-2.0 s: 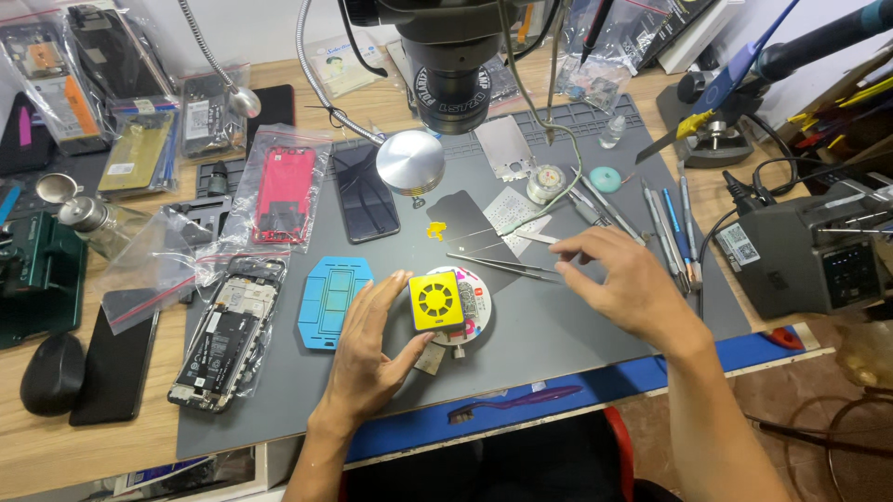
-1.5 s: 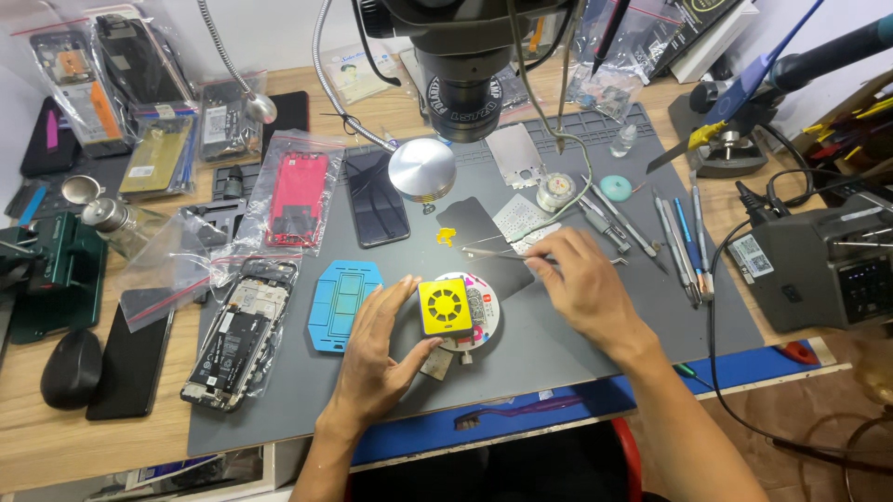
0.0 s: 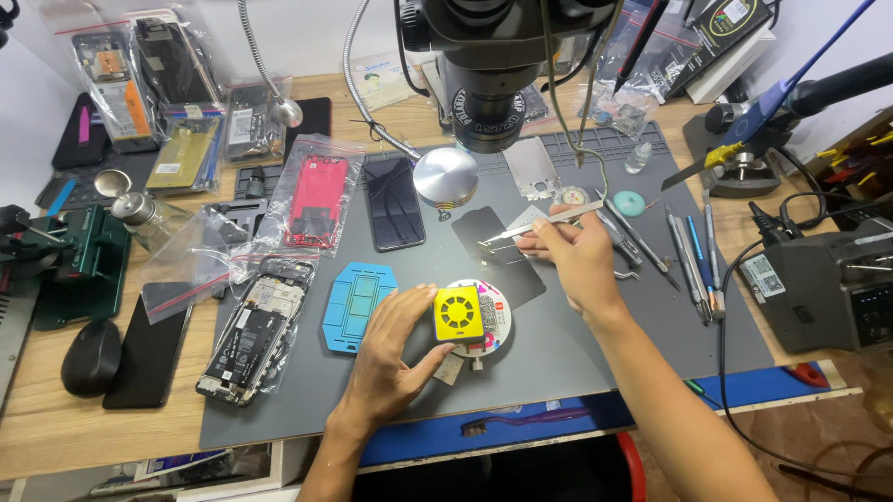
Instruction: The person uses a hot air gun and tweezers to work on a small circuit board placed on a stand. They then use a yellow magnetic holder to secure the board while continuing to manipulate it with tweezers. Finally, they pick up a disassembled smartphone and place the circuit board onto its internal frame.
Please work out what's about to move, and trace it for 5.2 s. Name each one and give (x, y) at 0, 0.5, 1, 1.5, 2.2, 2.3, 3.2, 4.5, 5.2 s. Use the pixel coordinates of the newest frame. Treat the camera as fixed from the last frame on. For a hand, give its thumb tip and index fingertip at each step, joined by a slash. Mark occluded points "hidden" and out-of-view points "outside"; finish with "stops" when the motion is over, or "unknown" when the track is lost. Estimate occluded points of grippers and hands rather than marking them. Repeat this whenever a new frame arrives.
straight metal tweezers: (544, 223) (559, 215) (544, 226) (545, 227) (553, 237) (540, 261) (488, 312) (497, 330) (501, 331)
small gold cut-out shield: (477, 252) (477, 252) (477, 252) (477, 252) (505, 232) (503, 240) stops
right hand: (540, 222)/(551, 216) (549, 218)/(563, 212) (530, 233)/(542, 223) (530, 233)/(541, 226) (541, 243)/(550, 234) (527, 268)/(529, 254) (467, 353)/(469, 270) (471, 349)/(474, 277) (468, 352)/(477, 275)

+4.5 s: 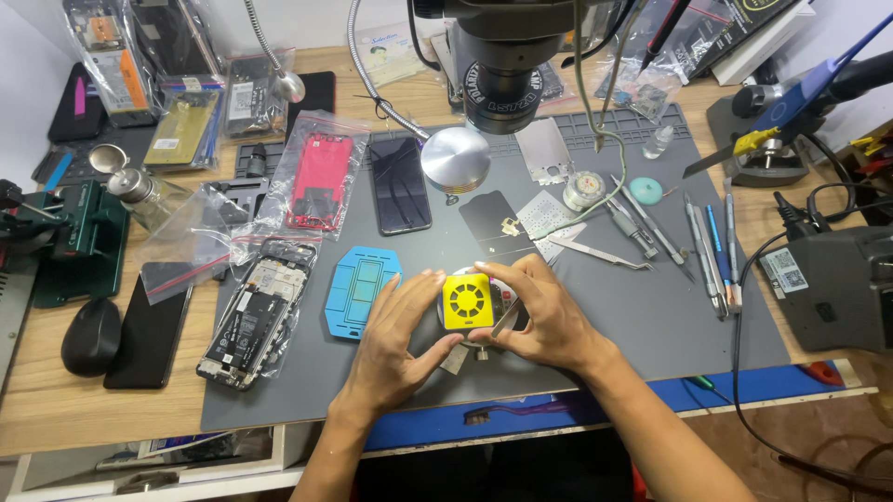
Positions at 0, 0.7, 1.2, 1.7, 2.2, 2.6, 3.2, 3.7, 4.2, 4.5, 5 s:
straight metal tweezers: (502, 321) (506, 322) (506, 324) (506, 324) (506, 325) (546, 288) (595, 251) stops
small silver shield plate: (455, 358) (455, 358) (455, 358) (455, 358) (455, 358) (455, 358) (455, 358) (452, 354) (454, 354) (453, 377) (485, 315)
right hand: (475, 339)/(480, 265) (472, 342)/(483, 263) (472, 341)/(483, 264) (471, 341)/(483, 264) (472, 342)/(483, 264) (534, 283)/(543, 247) (455, 388)/(459, 368) (472, 363)/(477, 383) (470, 367)/(464, 365) (488, 382)/(473, 369) (463, 400)/(477, 393)

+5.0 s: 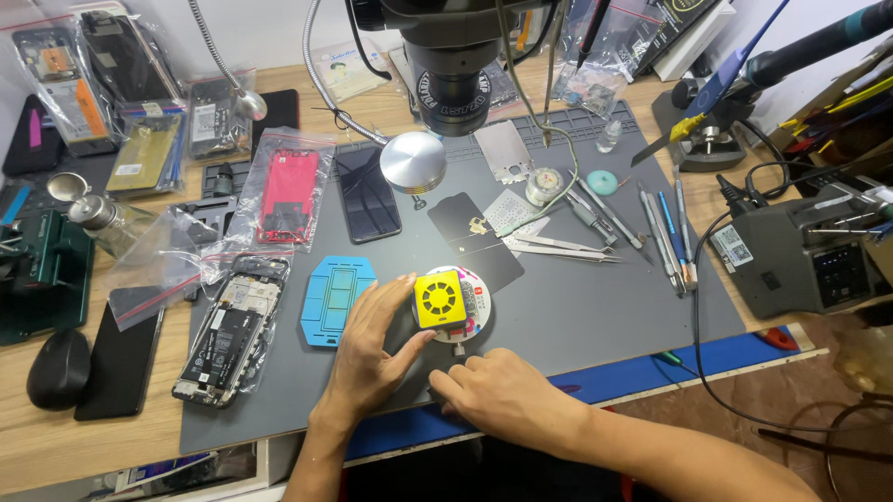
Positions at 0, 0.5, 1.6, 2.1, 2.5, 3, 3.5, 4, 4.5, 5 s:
yellow square mini fan: (440, 298) (440, 300) (439, 298) (438, 298) (439, 299) (440, 298) (443, 297) (443, 293) (449, 296) (459, 283)
small silver shield plate: (459, 312) (485, 246) (487, 221) stops
right hand: (443, 398)/(457, 389) (493, 237)/(494, 243) (445, 339)/(445, 253) (445, 340)/(445, 254) (444, 340)/(444, 254) (443, 341)/(439, 261) (445, 339)/(442, 263) (442, 333)/(443, 259) (448, 336)/(450, 263) (458, 328)/(462, 253)

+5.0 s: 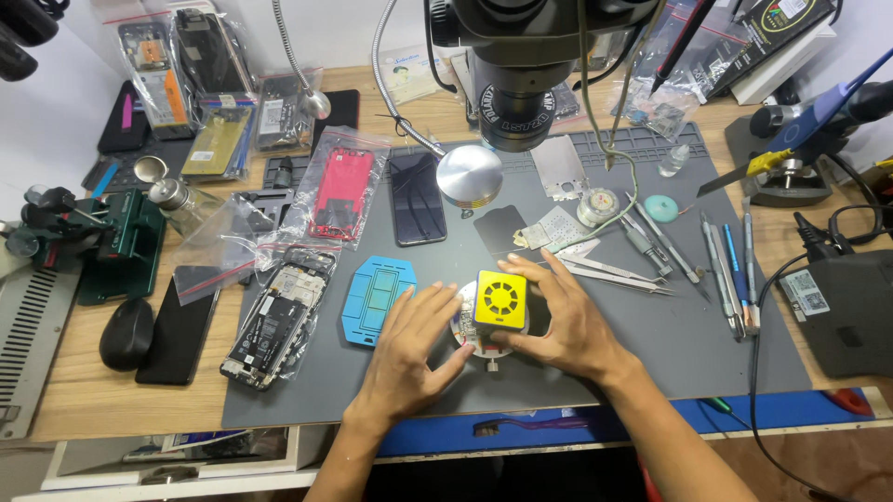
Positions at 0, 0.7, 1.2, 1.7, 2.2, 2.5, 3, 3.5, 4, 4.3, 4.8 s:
yellow square mini fan: (501, 298) (494, 313) (483, 312) stops
left hand: (470, 347)/(460, 300) (480, 359)/(468, 305) (480, 362)/(460, 299) (474, 359)/(458, 302) (461, 347)/(460, 296) (460, 344)/(461, 295) (462, 345)/(463, 297) (462, 343)/(460, 292) (463, 351)/(452, 293) (483, 371)/(453, 296) (490, 383)/(467, 318)
right hand: (495, 344)/(507, 268) (488, 355)/(502, 279) (479, 355)/(492, 282) (480, 357)/(493, 285) (482, 359)/(485, 288) (484, 354)/(486, 288) (484, 352)/(487, 289) (479, 352)/(484, 283) stops

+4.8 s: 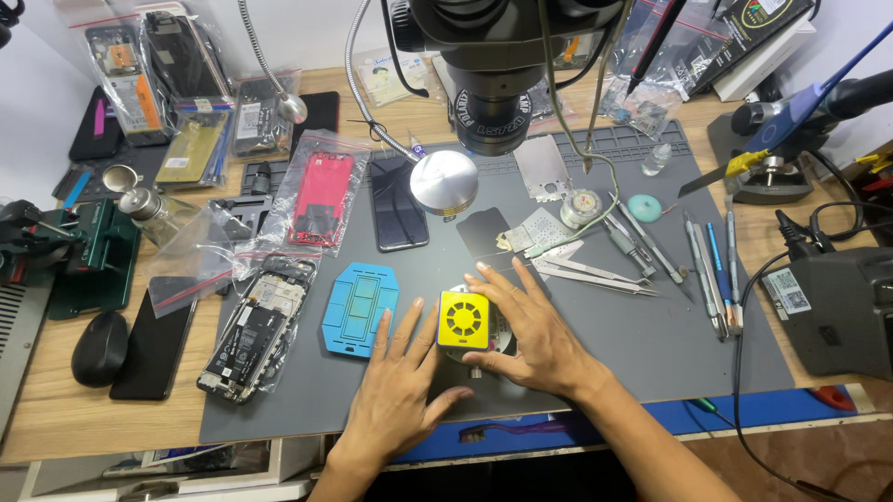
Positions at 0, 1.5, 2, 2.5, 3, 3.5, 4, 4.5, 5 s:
yellow square mini fan: (463, 319) (464, 319) (488, 313) (467, 317) (454, 320) stops
left hand: (474, 390)/(449, 324) (436, 365)/(435, 323) (474, 389)/(458, 322) (466, 381)/(426, 306) (457, 375)/(425, 308) stops
right hand: (463, 362)/(469, 287) (462, 359)/(472, 284) (489, 353)/(491, 279) (469, 361)/(468, 286) (457, 362)/(454, 288) stops

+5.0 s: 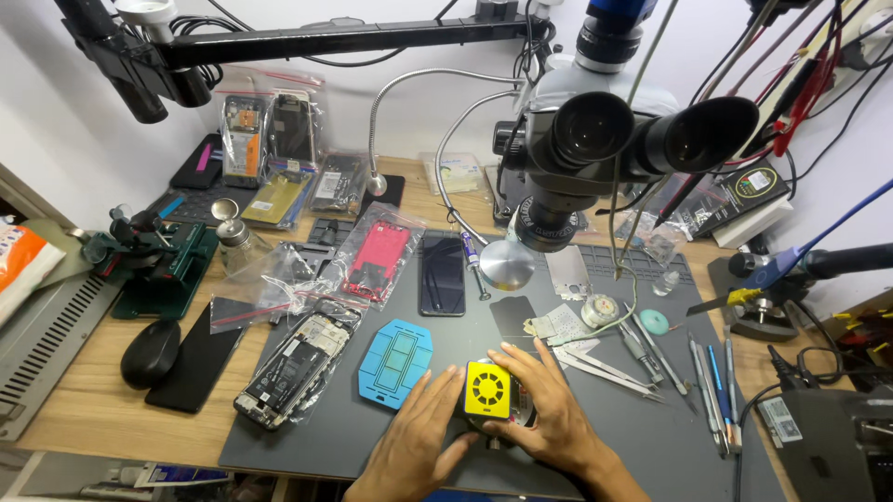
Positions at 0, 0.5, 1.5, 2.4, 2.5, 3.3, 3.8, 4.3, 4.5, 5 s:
yellow square mini fan: (487, 389) (492, 391) (496, 391) (503, 391) (497, 393) (506, 387) (503, 390) (511, 386) (510, 386) (500, 391)
left hand: (473, 438)/(463, 374) (476, 439)/(466, 374) (476, 438)/(467, 373) (475, 438)/(471, 373) (477, 439)/(471, 374) (474, 438)/(472, 373) (475, 438)/(478, 384) (484, 443)/(487, 387) (480, 437)/(490, 389) (457, 415)/(466, 369)
right hand: (484, 426)/(495, 358) (487, 429)/(501, 359) (490, 431)/(504, 362) (498, 432)/(512, 363) (492, 433)/(504, 363) (499, 425)/(516, 357) (496, 431)/(512, 361) (503, 425)/(521, 355) (503, 425)/(520, 356) (494, 431)/(509, 360)

